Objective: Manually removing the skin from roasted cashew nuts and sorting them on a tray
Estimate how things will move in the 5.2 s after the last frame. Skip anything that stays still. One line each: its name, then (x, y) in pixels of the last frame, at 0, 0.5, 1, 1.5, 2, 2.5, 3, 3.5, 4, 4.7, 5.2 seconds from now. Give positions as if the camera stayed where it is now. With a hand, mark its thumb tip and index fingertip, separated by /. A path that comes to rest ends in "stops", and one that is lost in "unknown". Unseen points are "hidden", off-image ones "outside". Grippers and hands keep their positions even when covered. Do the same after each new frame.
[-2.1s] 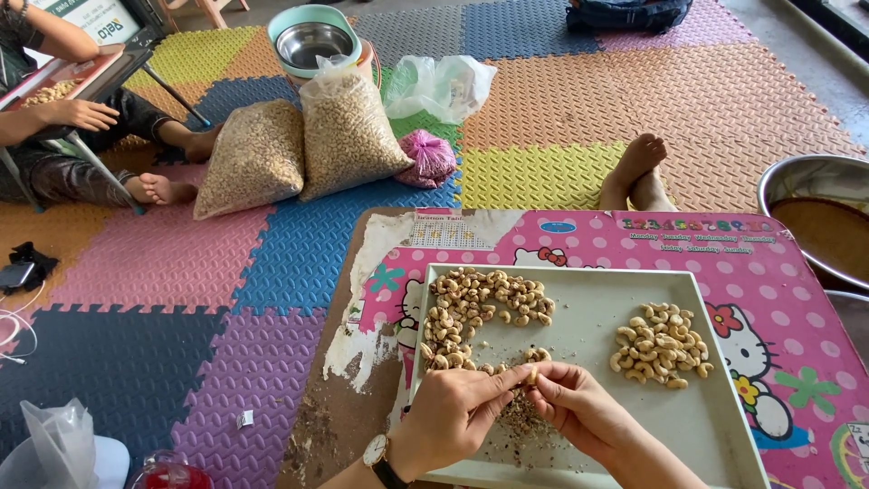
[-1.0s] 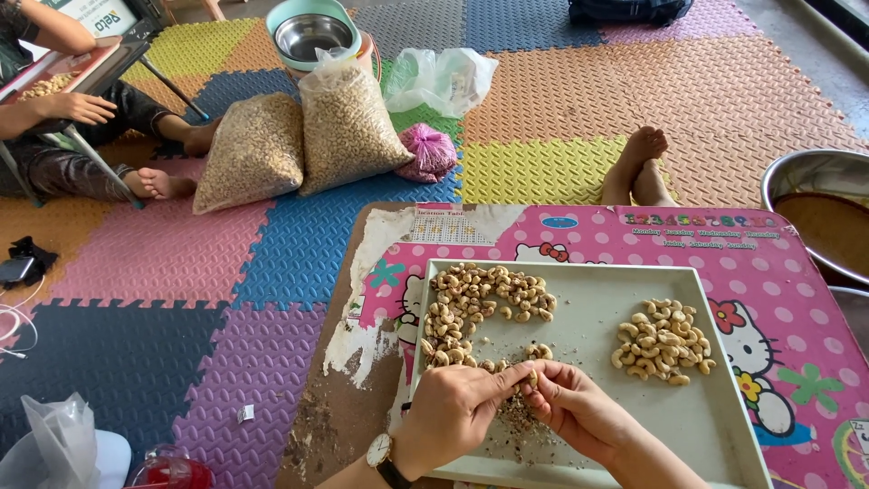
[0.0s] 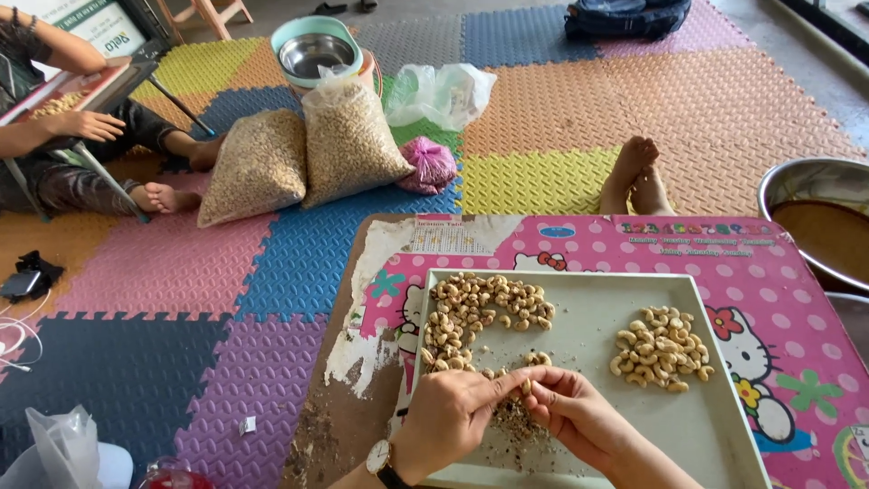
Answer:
left hand: (490, 400)/(528, 367) (495, 403)/(525, 373) (492, 401)/(528, 373) (507, 403)/(517, 349) (503, 401)/(521, 351) (500, 400)/(518, 351) (501, 397)/(527, 368) stops

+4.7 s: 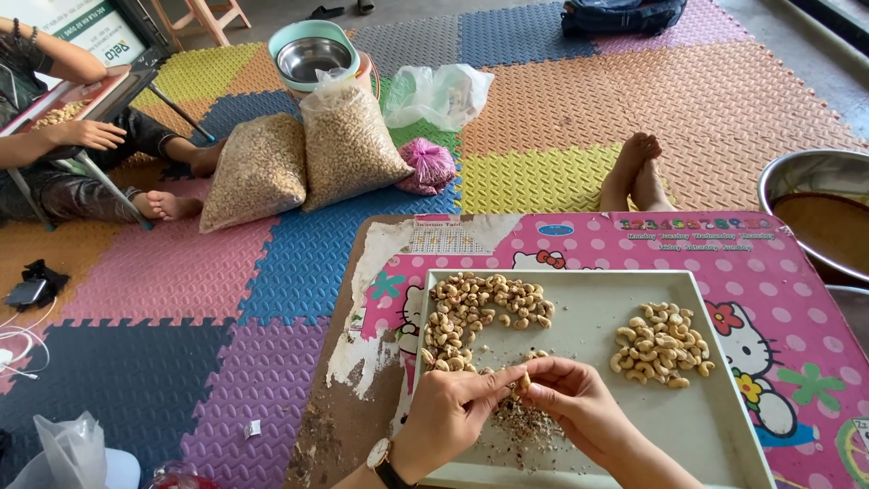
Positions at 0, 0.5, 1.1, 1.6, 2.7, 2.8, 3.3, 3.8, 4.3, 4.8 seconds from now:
small dark-handled peeling knife: hidden hidden hidden hidden (476, 391) (474, 387) (471, 379) (453, 361) (451, 364) (449, 368)
left hand: (497, 395)/(526, 369) (495, 394)/(526, 368) (496, 393)/(524, 369) (494, 387)/(521, 359) (493, 388)/(514, 356) (495, 386)/(511, 352) (490, 380)/(503, 345) (472, 362)/(481, 325) (471, 363)/(482, 324) (469, 365)/(483, 334)
right hand: (531, 391)/(520, 369) (529, 390)/(519, 370) (528, 390)/(518, 371) (530, 386)/(515, 366) (530, 384)/(516, 369) (536, 379)/(517, 366) (544, 375)/(525, 367) (620, 334)/(617, 325) (519, 335)/(517, 325) (518, 339)/(507, 327)

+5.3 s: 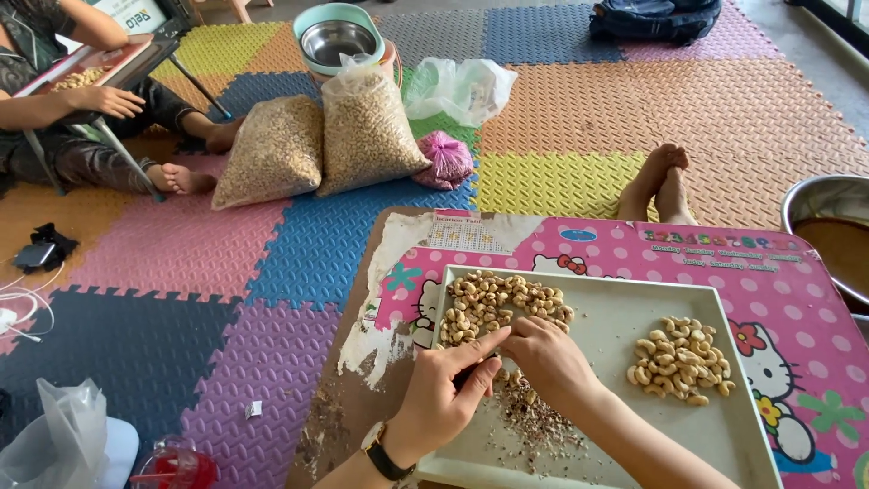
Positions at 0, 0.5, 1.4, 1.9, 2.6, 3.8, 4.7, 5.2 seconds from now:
small dark-handled peeling knife: (470, 371) (473, 371) (478, 374) (484, 382) (489, 384) hidden hidden hidden
roasted cashew nut: hidden hidden (559, 368) (549, 368) (536, 367) (543, 394) stops
small pale cashew fragment: hidden (504, 356) (642, 387) (731, 406) stops
left hand: (494, 369)/(512, 332) (500, 369)/(513, 331) (500, 373)/(517, 339) (506, 382)/(524, 346) (511, 387)/(523, 339) (518, 406)/(548, 370) stops
right hand: (507, 355)/(502, 346) (512, 366)/(506, 362) (626, 368)/(616, 361) (532, 349)/(533, 339) (553, 367)/(531, 353) (543, 387)/(529, 381) (547, 383)/(535, 381) (549, 382)/(538, 377)

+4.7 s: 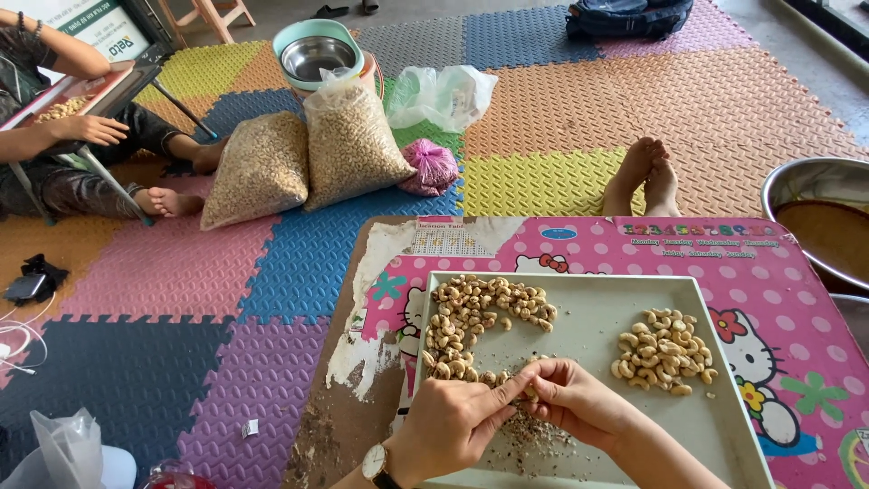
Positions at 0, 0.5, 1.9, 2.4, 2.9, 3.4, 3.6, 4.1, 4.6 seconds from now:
roasted cashew nut: (530, 391) (531, 390) (517, 367) (519, 372) (518, 366) (519, 365) (520, 365) (516, 362) (513, 362)
left hand: (506, 409)/(530, 368) (506, 406)/(529, 366) (490, 386)/(516, 346) (487, 391)/(516, 352) (490, 385)/(514, 353) (493, 384)/(515, 351) (489, 387)/(516, 351) (488, 383)/(509, 344) (492, 378)/(501, 349)
right hand: (535, 383)/(523, 382) (536, 382)/(527, 378) (530, 380)/(530, 359) (531, 381)/(528, 356) (531, 378)/(523, 358) (530, 378)/(528, 360) (529, 377)/(529, 359) (524, 375)/(523, 358) (523, 376)/(522, 359)

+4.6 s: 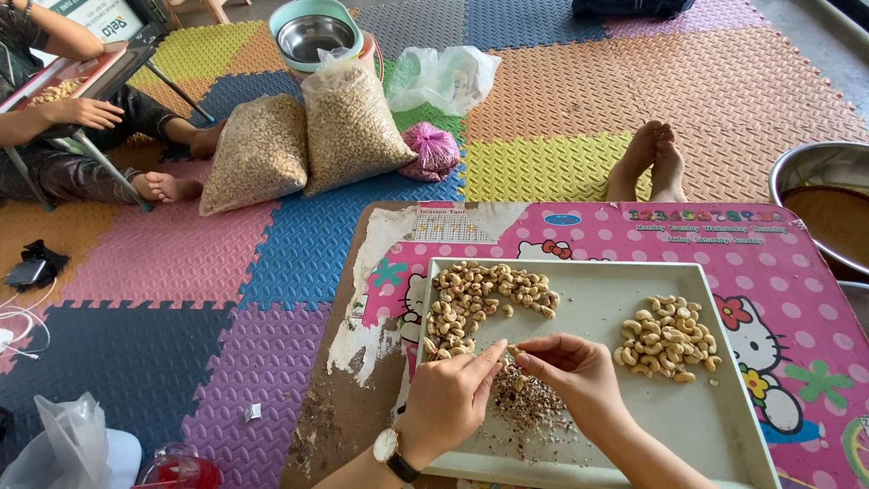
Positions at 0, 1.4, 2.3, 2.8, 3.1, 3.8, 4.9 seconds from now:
left hand: (493, 367)/(502, 338) (489, 374)/(504, 342) (493, 374)/(502, 344) (491, 369)/(505, 335) (493, 377)/(517, 343) (495, 376)/(519, 344) (493, 378)/(522, 349)

